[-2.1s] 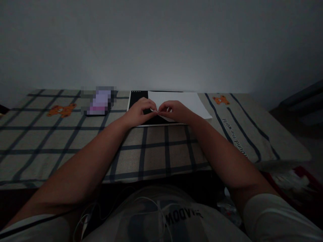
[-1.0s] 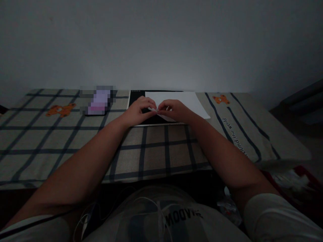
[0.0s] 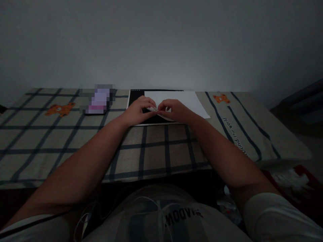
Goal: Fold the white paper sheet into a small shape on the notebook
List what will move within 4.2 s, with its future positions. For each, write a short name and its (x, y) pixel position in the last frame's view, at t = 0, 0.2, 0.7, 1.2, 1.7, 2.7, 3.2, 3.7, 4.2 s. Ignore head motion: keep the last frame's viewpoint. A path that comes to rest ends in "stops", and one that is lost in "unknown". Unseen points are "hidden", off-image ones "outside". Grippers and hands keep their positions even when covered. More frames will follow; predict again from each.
white paper sheet: (175, 102) (174, 103) (174, 103) (171, 102) (171, 102) (169, 102) (168, 102) (171, 103) (171, 103)

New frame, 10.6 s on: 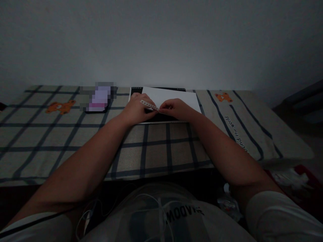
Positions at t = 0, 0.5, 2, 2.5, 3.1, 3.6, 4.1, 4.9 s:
white paper sheet: (167, 100) (162, 101) (160, 101) stops

